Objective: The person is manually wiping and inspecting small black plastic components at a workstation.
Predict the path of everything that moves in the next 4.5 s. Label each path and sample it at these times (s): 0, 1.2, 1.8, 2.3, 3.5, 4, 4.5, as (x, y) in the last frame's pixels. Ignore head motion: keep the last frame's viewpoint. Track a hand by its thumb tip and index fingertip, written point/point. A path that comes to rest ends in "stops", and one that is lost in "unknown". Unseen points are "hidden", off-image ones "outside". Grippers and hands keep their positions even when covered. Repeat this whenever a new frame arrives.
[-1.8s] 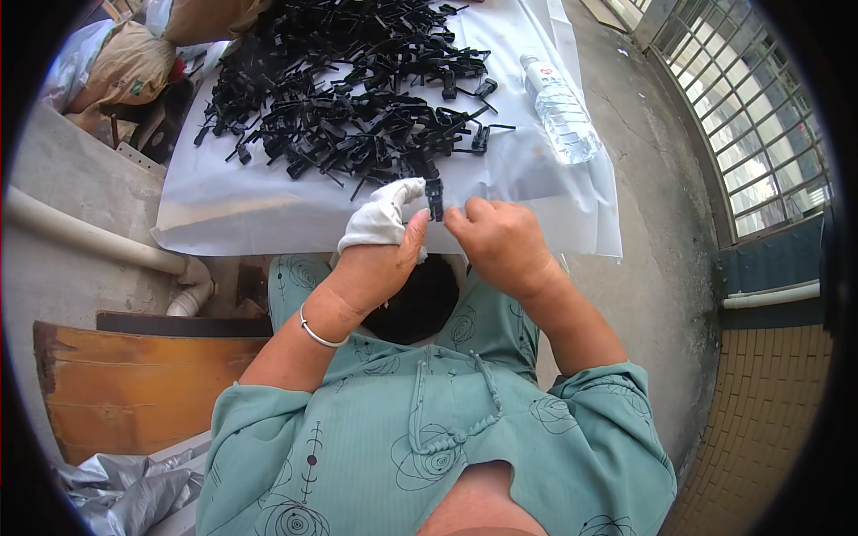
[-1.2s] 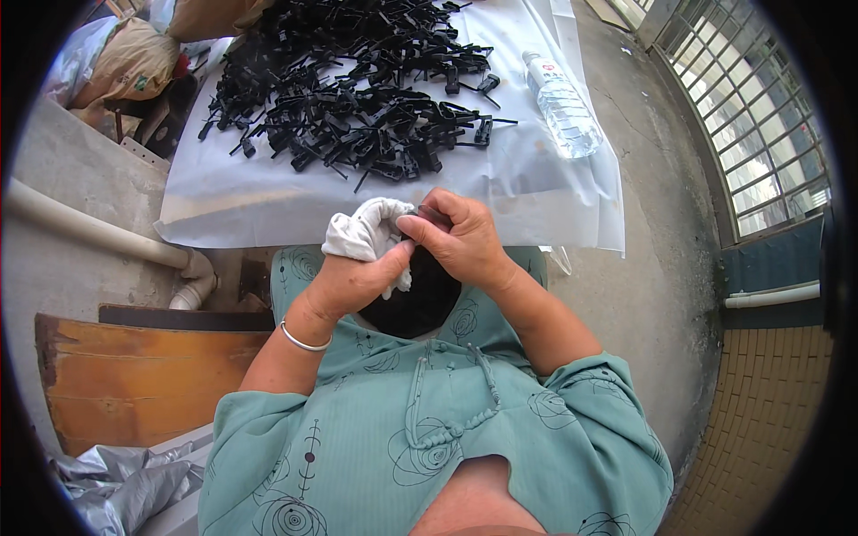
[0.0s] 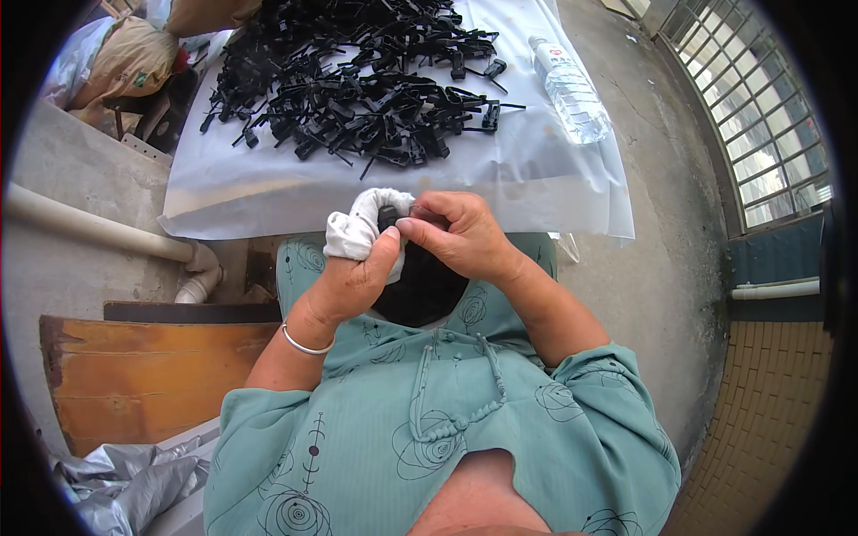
black plastic component: hidden (393, 188) (408, 192) (409, 199) (376, 193) (393, 211) (379, 219)
left hand: (395, 231)/(405, 206) (382, 191)/(401, 178) (404, 204)/(402, 181) (410, 218)/(405, 188) (393, 208)/(384, 175) (399, 223)/(410, 196) (384, 229)/(392, 205)
right hand: (403, 224)/(414, 227) (430, 213)/(436, 218) (406, 219)/(427, 209) (414, 207)/(422, 218) (414, 218)/(419, 222) (410, 215)/(423, 218) (404, 216)/(420, 227)

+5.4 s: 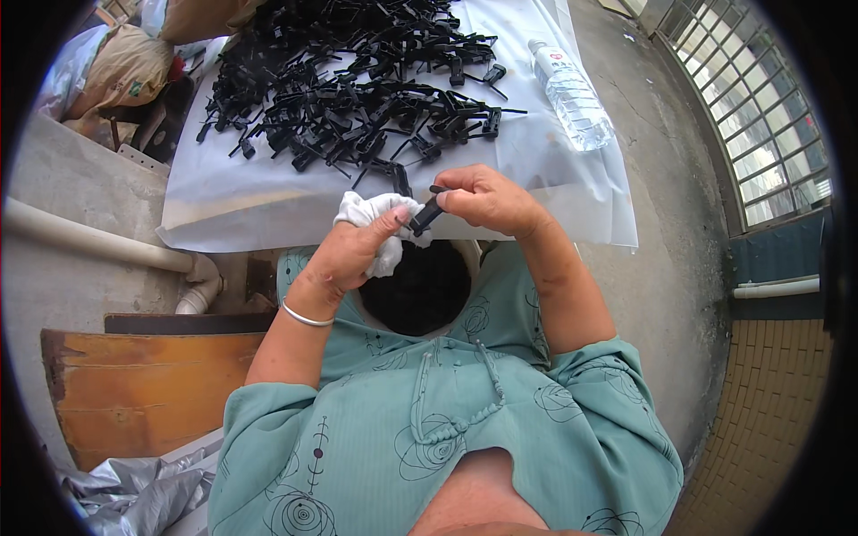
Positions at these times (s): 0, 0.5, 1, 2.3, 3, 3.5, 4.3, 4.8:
black plastic component: (426, 214) (399, 216) (396, 225) (355, 263) (346, 278) (359, 289) hidden hidden
left hand: (400, 200)/(415, 207) (392, 217)/(394, 198) (397, 240)/(394, 212) (358, 278)/(364, 245) (357, 290)/(360, 268) (366, 301)/(372, 280) (376, 302)/(382, 292) (370, 246)/(366, 233)
right hand: (441, 199)/(440, 207) (401, 256)/(404, 228) (402, 227)/(413, 238) (372, 268)/(375, 261) (354, 281)/(366, 284) (366, 290)/(380, 300) (407, 284)/(413, 280) (388, 276)/(396, 266)

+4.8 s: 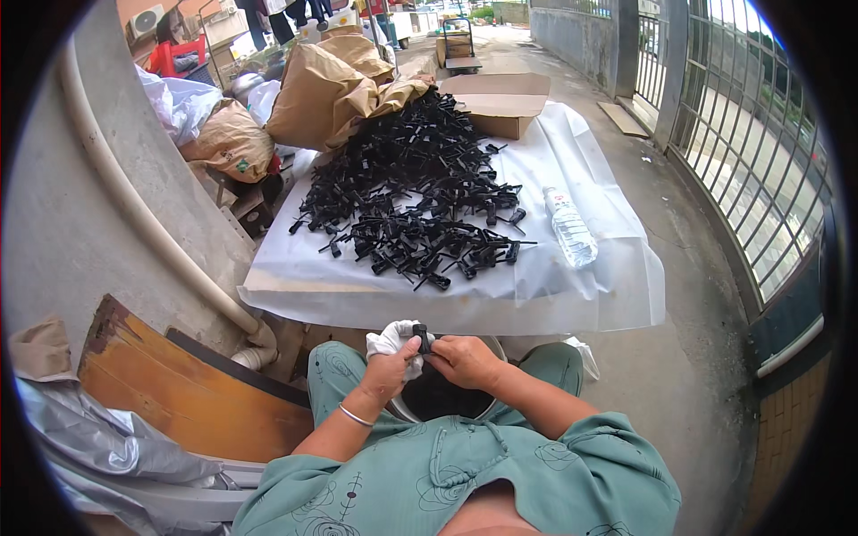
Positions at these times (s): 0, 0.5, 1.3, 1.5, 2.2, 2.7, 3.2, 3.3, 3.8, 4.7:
black plastic component: (421, 338) (430, 320) (440, 326) (447, 319) (388, 310) (425, 323) (435, 313) (439, 313) (440, 323) (422, 314)
small trimming blade: hidden (446, 342) hidden hidden (427, 330) (449, 322) hidden hidden hidden hidden
left hand: (418, 336)/(417, 326) (426, 325)/(429, 309) (439, 336)/(442, 318) (442, 331)/(446, 313) (395, 316)/(395, 296) (425, 336)/(436, 314) (439, 323)/(445, 306) (441, 322)/(447, 305) (442, 334)/(445, 318) (427, 327)/(434, 308)
right hand: (429, 360)/(436, 354) (432, 339)/(441, 335) (443, 332)/(442, 344) (444, 323)/(441, 338) (421, 339)/(420, 332) (427, 326)/(438, 327) (446, 319)/(451, 327) (446, 318)/(451, 326) (443, 326)/(445, 334) (438, 317)/(441, 338)

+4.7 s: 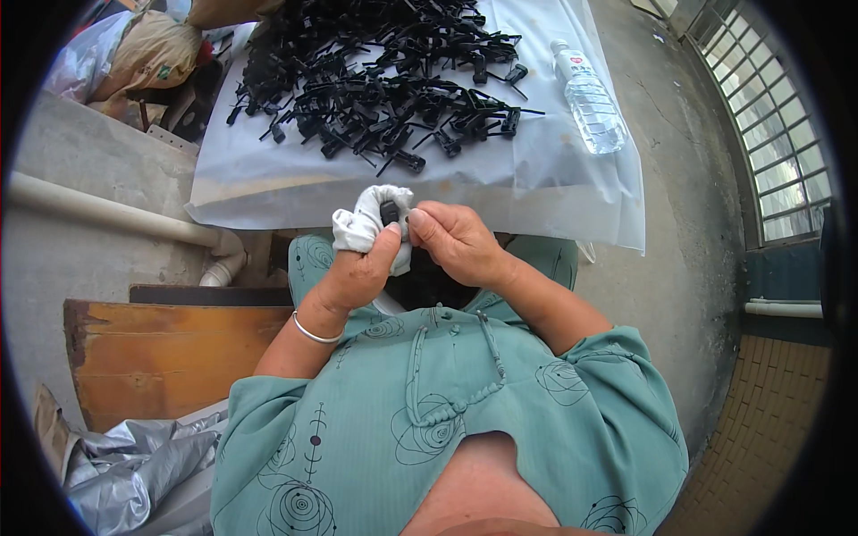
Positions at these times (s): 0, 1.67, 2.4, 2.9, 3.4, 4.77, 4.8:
black plastic component: (409, 161) (408, 202) (410, 201) (389, 198) (406, 213) hidden hidden
small trimming blade: hidden (434, 198) (421, 191) (412, 186) (436, 206) (430, 202) (427, 211)
left hand: (397, 232)/(405, 204) (406, 212)/(411, 193) (412, 211)/(410, 188) (399, 205)/(393, 184) (409, 222)/(419, 199) (371, 195)/(383, 192) (373, 193)/(384, 189)
right hand: (410, 218)/(416, 242) (412, 218)/(416, 202) (412, 208)/(422, 213) (412, 206)/(413, 208) (416, 213)/(424, 210) (416, 204)/(420, 195) (415, 211)/(417, 200)

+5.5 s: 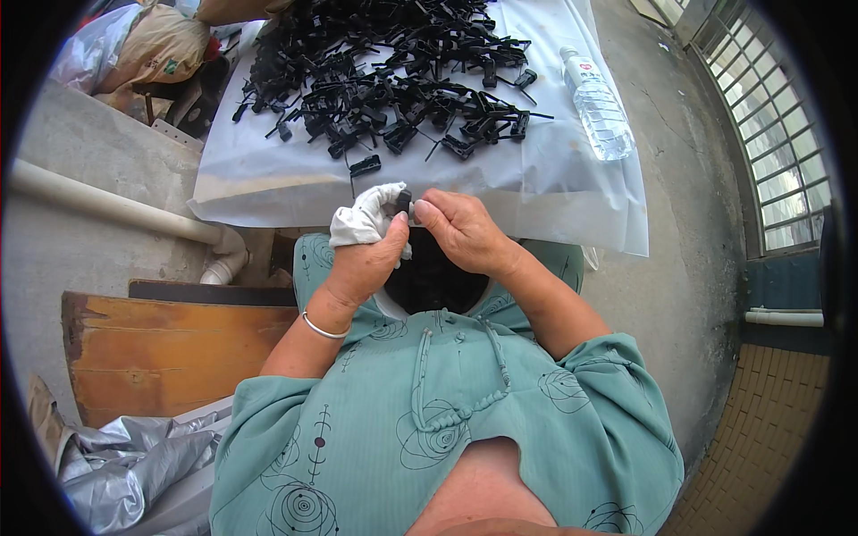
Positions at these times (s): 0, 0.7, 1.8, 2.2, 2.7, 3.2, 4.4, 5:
black plastic component: (402, 202) (385, 204) hidden hidden hidden hidden hidden hidden
black plastic component: (365, 165) (365, 165) (361, 164) (377, 173) (399, 188) (403, 194) (407, 206) (411, 211)
left hand: (406, 216)/(405, 192) (393, 210)/(395, 186) (353, 179)/(354, 158) (380, 180)/(380, 164) (403, 204)/(401, 179) (404, 211)/(405, 188) (411, 220)/(425, 199) (413, 221)/(416, 200)
right hand: (415, 205)/(424, 217) (420, 227)/(422, 219) (380, 181)/(391, 176) (380, 214)/(388, 200) (409, 197)/(415, 205) (408, 199)/(406, 220) (422, 202)/(427, 202) (417, 213)/(426, 226)

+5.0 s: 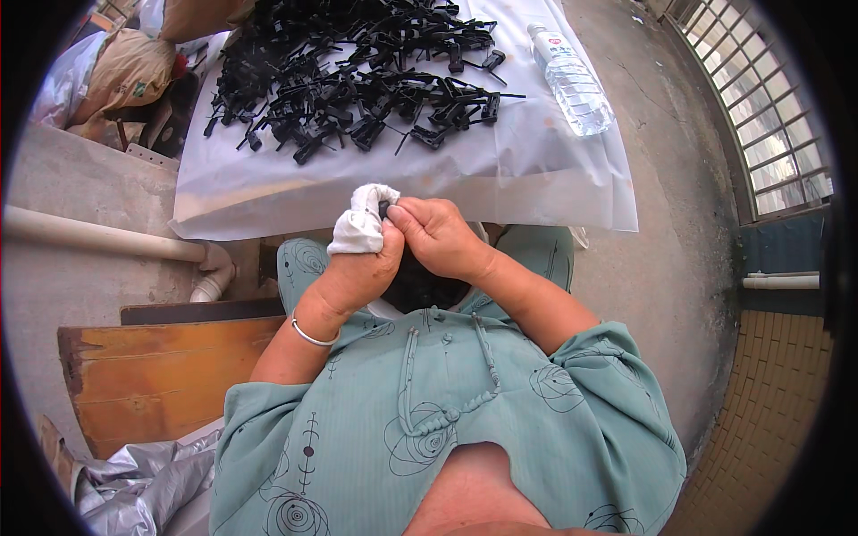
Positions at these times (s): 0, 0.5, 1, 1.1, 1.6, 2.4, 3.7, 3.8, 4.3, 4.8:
black plastic component: (385, 209) (370, 194) hidden hidden hidden hidden hidden hidden hidden hidden
black plastic component: (426, 137) (429, 140) (414, 196) (405, 190) (393, 185) (386, 191) hidden hidden hidden hidden
black plastic component: hidden hidden hidden hidden hidden (460, 121) (460, 121) (475, 122) (463, 130) (434, 180)
left hand: (389, 219)/(390, 196) (382, 195)/(390, 179) (402, 205)/(416, 166) (402, 206)/(409, 171) (395, 201)/(396, 173) (389, 198)/(395, 173) (397, 184)/(400, 167) (398, 186)/(400, 169) (381, 170)/(382, 144) (376, 184)/(375, 155)
right hand: (393, 210)/(404, 222) (433, 153)/(450, 142) (422, 202)/(423, 176) (422, 201)/(420, 170) (406, 184)/(423, 194) (409, 199)/(411, 187) (451, 137)/(468, 116) (457, 138)/(477, 117) (464, 146)/(476, 128) (447, 196)/(451, 181)

